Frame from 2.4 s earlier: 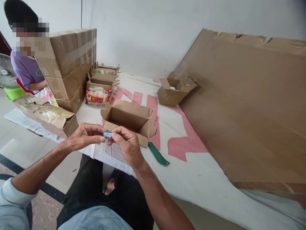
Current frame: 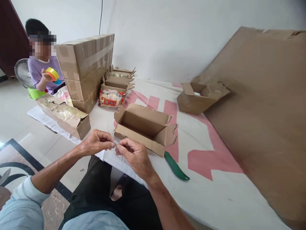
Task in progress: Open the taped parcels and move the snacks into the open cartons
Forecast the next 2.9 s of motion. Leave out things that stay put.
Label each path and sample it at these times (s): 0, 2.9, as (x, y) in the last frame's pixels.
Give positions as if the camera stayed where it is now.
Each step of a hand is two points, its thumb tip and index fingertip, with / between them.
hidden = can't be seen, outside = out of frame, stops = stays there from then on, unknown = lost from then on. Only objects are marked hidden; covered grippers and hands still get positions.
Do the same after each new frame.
left hand: (119, 148)/(114, 147) (71, 102)/(71, 104)
right hand: (114, 145)/(117, 150) (141, 149)/(139, 156)

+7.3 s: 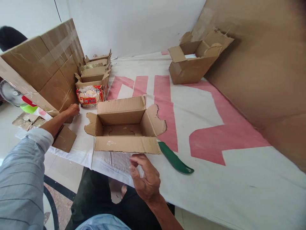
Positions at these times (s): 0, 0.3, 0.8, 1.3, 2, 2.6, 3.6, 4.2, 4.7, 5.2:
small blue and white wrapped candy: hidden (80, 107) (85, 133) hidden hidden (87, 152) hidden hidden hidden hidden
empty open cardboard carton: (124, 127) (124, 127) (124, 127) (124, 127) (124, 127) (124, 127) (124, 127) (124, 127) (124, 127) (101, 132)
right hand: (132, 164)/(128, 161) (118, 166)/(114, 165) (107, 150)/(103, 145) (110, 157)/(104, 156) (102, 162)/(96, 162) (89, 161)/(90, 153) (92, 166)/(93, 170) (100, 167)/(99, 171) (150, 125)/(157, 116) (124, 146)/(127, 140)

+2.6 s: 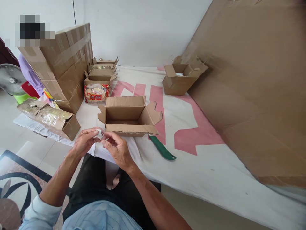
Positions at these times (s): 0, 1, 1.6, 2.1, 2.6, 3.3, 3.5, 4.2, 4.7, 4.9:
empty open cardboard carton: (128, 117) (128, 117) (128, 117) (128, 117) (109, 120) (90, 97) (92, 97) (90, 97) stops
green utility knife: (162, 148) (162, 148) (162, 148) (162, 148) (162, 148) (162, 148) (162, 148) (162, 148) (154, 139) (155, 140)
taped cardboard parcel: (63, 123) (63, 123) (63, 123) (63, 123) (63, 123) (63, 123) (63, 123) (62, 125) (86, 130) (109, 132)
left hand: (99, 131)/(101, 134) (42, 99)/(42, 100) unknown
right hand: (101, 140)/(100, 136) (102, 146)/(101, 150) (109, 147)/(107, 151) (152, 116)/(156, 111) (130, 132)/(131, 129) (127, 136)/(126, 137) (128, 137)/(127, 139) (130, 139)/(128, 139) (152, 142)/(154, 139) (156, 144)/(158, 141)

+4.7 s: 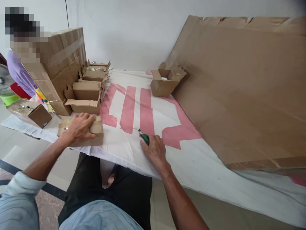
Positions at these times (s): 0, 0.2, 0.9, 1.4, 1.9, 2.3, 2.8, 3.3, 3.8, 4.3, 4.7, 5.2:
green utility knife: (145, 137) (146, 138) (131, 125) (127, 126) (98, 131) (94, 129) (91, 129) (89, 124) (159, 107) (146, 136) (158, 148) (158, 148)
taped cardboard parcel: (81, 130) (102, 132) (101, 131) (100, 133) (94, 137) (93, 137) (94, 137) (99, 134) (101, 134) (106, 134) (107, 130) (108, 132)
left hand: (95, 136)/(96, 121) (118, 138)/(115, 122) (85, 130)/(86, 128) (88, 136)/(91, 128) (89, 142)/(93, 132) (88, 142)/(93, 131) (87, 142)/(93, 129) (87, 135)/(91, 126) (87, 135)/(92, 126) (88, 134)/(93, 128) (87, 135)/(93, 117) (93, 140)/(91, 116)
right hand: (144, 140)/(145, 137) (147, 142)/(149, 139) (131, 129)/(130, 129) (131, 129)/(128, 127) (110, 130)/(108, 133) (107, 127)/(109, 133) (103, 127)/(107, 133) (95, 122)/(109, 126) (162, 109)/(161, 114) (142, 136)/(141, 135) (120, 135)/(124, 131) (126, 143)/(125, 137)

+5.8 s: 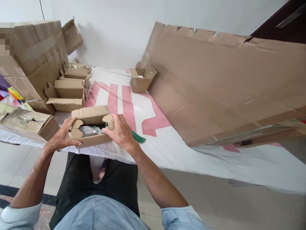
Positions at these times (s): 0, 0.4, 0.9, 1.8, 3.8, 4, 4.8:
taped cardboard parcel: (93, 127) (93, 130) (95, 131) (94, 130) (95, 128) (95, 129) (101, 135)
green and white snack bag: (92, 131) (92, 131) (92, 131) (92, 131) hidden (94, 127) (97, 99)
left hand: (82, 144)/(78, 117) (85, 132)/(79, 120) (82, 131)/(79, 121) (80, 132)/(75, 124) (89, 141)/(78, 121) (88, 140)/(77, 120) (92, 126)/(89, 106)
right hand: (104, 128)/(107, 118) (107, 127)/(107, 119) (107, 130)/(104, 116) (107, 120)/(106, 114) unknown

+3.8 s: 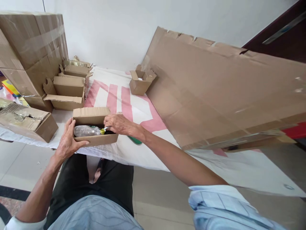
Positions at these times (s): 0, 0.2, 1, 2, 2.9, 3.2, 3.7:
taped cardboard parcel: (95, 128) (95, 129) (100, 132) stops
green and white snack bag: hidden (95, 127) (101, 97) (83, 90) (85, 87) (84, 83) (84, 91)
left hand: (88, 141)/(77, 119) (87, 140)/(76, 118) (92, 125)/(89, 104) (85, 107)/(83, 104) (84, 108)/(84, 103) (82, 104)/(82, 98) (83, 104)/(83, 98)

